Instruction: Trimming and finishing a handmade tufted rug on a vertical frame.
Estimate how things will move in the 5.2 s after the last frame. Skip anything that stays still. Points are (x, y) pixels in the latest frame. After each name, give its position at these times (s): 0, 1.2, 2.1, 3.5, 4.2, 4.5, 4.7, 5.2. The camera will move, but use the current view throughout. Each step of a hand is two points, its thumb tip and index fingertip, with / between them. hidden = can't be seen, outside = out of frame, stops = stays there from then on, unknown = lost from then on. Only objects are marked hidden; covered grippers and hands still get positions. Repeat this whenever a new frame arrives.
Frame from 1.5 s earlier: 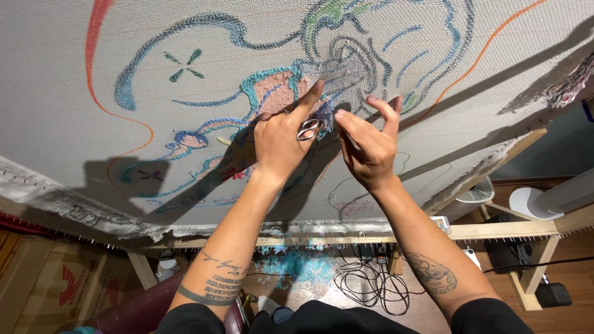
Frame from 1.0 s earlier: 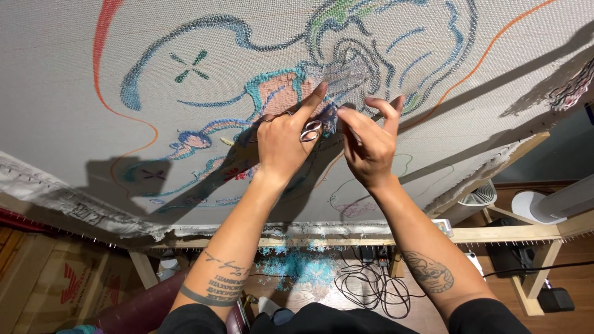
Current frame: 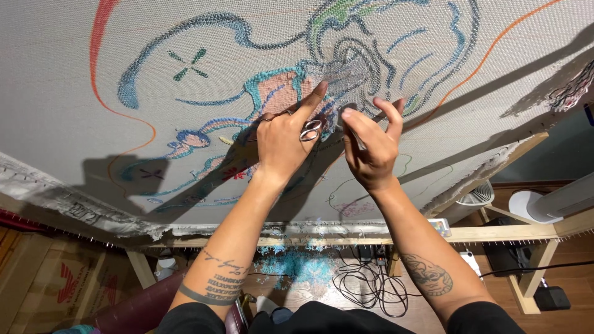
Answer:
right hand: (341, 124)/(340, 113) (338, 120)/(335, 111) (348, 119)/(345, 110) (335, 117)/(334, 107) (334, 118)/(331, 107) (343, 120)/(339, 108) (341, 120)/(338, 111) (333, 119)/(329, 108)

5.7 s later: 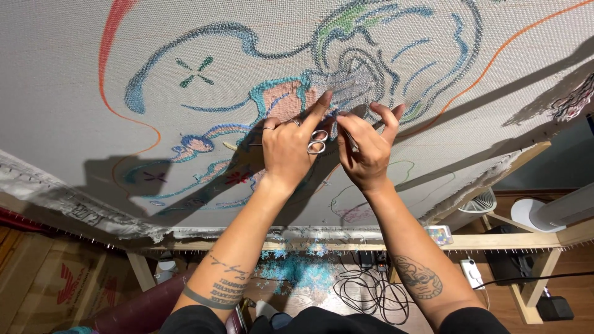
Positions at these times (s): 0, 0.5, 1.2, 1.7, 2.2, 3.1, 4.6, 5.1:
small silver scissors: (316, 143) (311, 161) (323, 145) stops
metal tweezers: (351, 140) (372, 143) (370, 141) (350, 138) (355, 141) (358, 141) (360, 141) (370, 138)
left hand: (324, 133)/(329, 98) (322, 140)/(321, 115) (321, 133)/(330, 103) (324, 143)/(330, 99) stops
right hand: (337, 128)/(334, 117) (354, 131)/(355, 124) (355, 123)/(353, 116) (336, 123)/(335, 115) (340, 126)/(339, 116) (343, 126)/(343, 116) (345, 127)/(347, 116) (357, 122)/(355, 114)

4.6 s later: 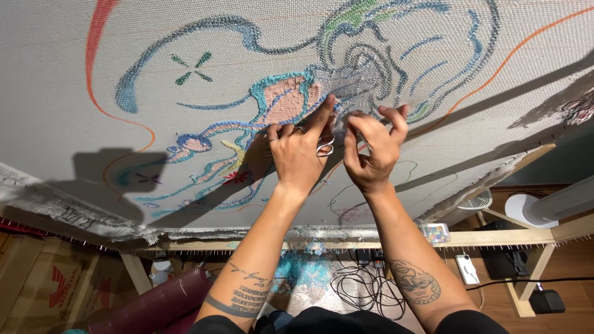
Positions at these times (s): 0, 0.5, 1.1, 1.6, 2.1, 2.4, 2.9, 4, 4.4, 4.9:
small silver scissors: (324, 147) (323, 146) (323, 147) (323, 147) (322, 146) (322, 146) (320, 146) (317, 153) (322, 157) (335, 138)
metal tweezers: (362, 141) (372, 139) (365, 140) (356, 138) (365, 141) (354, 138) (380, 134) (392, 127) (391, 128) (376, 136)
left hand: (326, 135)/(331, 98) (327, 141)/(330, 97) (327, 139)/(331, 98) (328, 141)/(330, 98) (327, 133)/(329, 97) (327, 138)/(330, 99) (331, 130)/(334, 108) (322, 136)/(322, 124) (344, 139)/(327, 126) (341, 116)/(337, 110)
right hand: (347, 127)/(348, 116) (358, 122)/(357, 114) (351, 123)/(349, 115) (341, 123)/(341, 116) (348, 127)/(347, 119) (340, 123)/(337, 115) (364, 125)/(365, 119) (375, 122)/(375, 116) (373, 122)/(374, 116) (358, 122)/(360, 110)

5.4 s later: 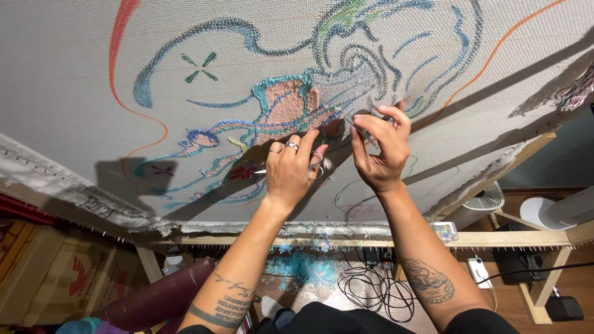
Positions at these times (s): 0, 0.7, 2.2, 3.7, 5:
small silver scissors: (313, 167) (327, 163) (325, 165) (292, 152) (296, 138)
left hand: (325, 146)/(315, 131) (324, 142)/(335, 112) (329, 143)/(332, 111) (302, 151)/(299, 151) (328, 137)/(328, 109)

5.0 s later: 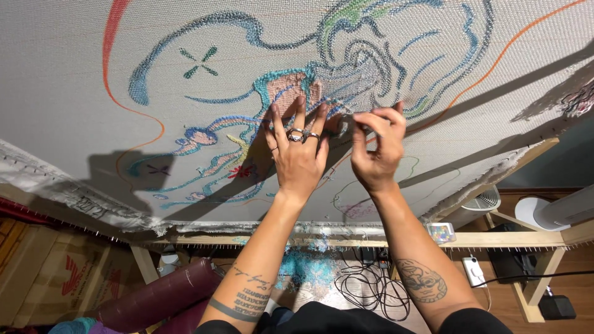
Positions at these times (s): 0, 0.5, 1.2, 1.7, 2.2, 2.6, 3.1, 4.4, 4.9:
metal tweezers: (370, 135) (361, 136) (357, 137) (361, 137) (377, 135) (352, 135) (366, 138) (369, 137) (353, 135)
left hand: (327, 135)/(328, 107) (320, 134)/(330, 110) (328, 133)/(328, 105) (331, 131)/(328, 104) (330, 132)/(327, 103) (329, 134)/(327, 103) (331, 129)/(332, 101) (333, 128)/(336, 100) (325, 131)/(338, 96)
right hand: (354, 120)/(353, 113) (343, 120)/(344, 111) (341, 122)/(342, 113) (345, 122)/(346, 117) (361, 123)/(360, 118) (336, 121)/(337, 114) (351, 124)/(352, 118) (354, 125)/(354, 116) (339, 123)/(338, 117)

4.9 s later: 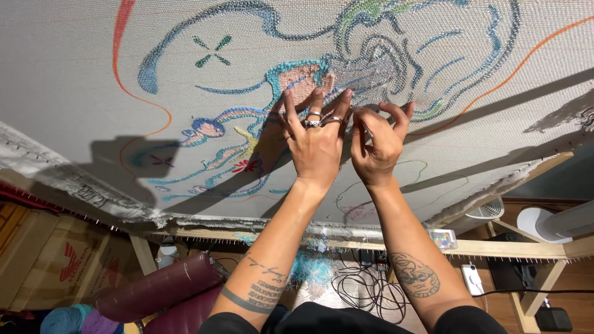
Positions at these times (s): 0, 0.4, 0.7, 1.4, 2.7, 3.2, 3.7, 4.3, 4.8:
metal tweezers: (368, 133) (372, 134) (376, 134) (384, 136) (371, 136) (382, 136) (364, 136) (368, 146) (364, 138)
right hand: (353, 119)/(353, 113) (359, 120)/(360, 113) (366, 119)/(365, 111) (369, 120)/(371, 113) (358, 120)/(361, 114) (368, 119)/(370, 113) (352, 120)/(353, 109) (355, 133)/(357, 121) (355, 119)/(353, 112)

